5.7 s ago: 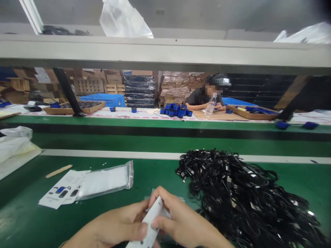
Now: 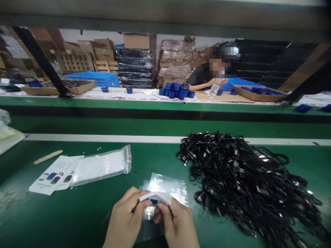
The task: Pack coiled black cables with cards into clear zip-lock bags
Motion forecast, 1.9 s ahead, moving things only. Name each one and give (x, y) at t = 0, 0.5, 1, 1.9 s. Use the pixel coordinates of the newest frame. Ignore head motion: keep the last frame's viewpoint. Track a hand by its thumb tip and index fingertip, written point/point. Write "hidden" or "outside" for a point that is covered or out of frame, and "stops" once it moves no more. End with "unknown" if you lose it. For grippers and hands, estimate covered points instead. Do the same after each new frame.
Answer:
stack of white printed cards: (155, 198) (157, 193) (161, 156) (163, 157)
left hand: (145, 200)/(151, 202) (145, 193)/(145, 191) (152, 234)/(159, 190) (148, 205)/(148, 211)
right hand: (160, 202)/(155, 218) (161, 200)/(157, 181) (155, 166)/(172, 145) (173, 179)/(173, 170)

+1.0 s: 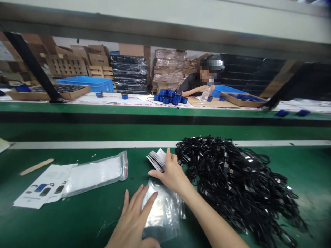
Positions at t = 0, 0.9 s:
left hand: (150, 241)/(156, 195) (146, 211)/(146, 218)
right hand: (152, 170)/(168, 149) (170, 183)/(170, 174)

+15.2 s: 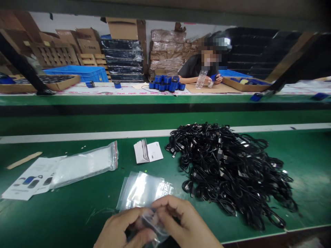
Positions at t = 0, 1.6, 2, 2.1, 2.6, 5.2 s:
clear zip-lock bag: hidden (153, 194) (156, 204) (157, 201) (151, 212) (145, 202)
right hand: (156, 218)/(149, 214) (156, 211)/(156, 202) (168, 200)/(169, 199) (168, 200)/(168, 192) (164, 198)/(158, 202) (151, 186)/(152, 192)

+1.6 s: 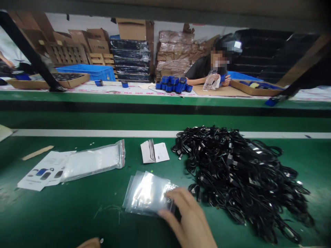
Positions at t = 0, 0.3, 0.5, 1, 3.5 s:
clear zip-lock bag: (159, 195) (161, 205) (162, 202) (158, 213) (152, 202)
right hand: (161, 212)/(162, 203) (173, 202)/(175, 201) (173, 202)/(174, 194) (170, 200)/(164, 204) (158, 187)/(158, 193)

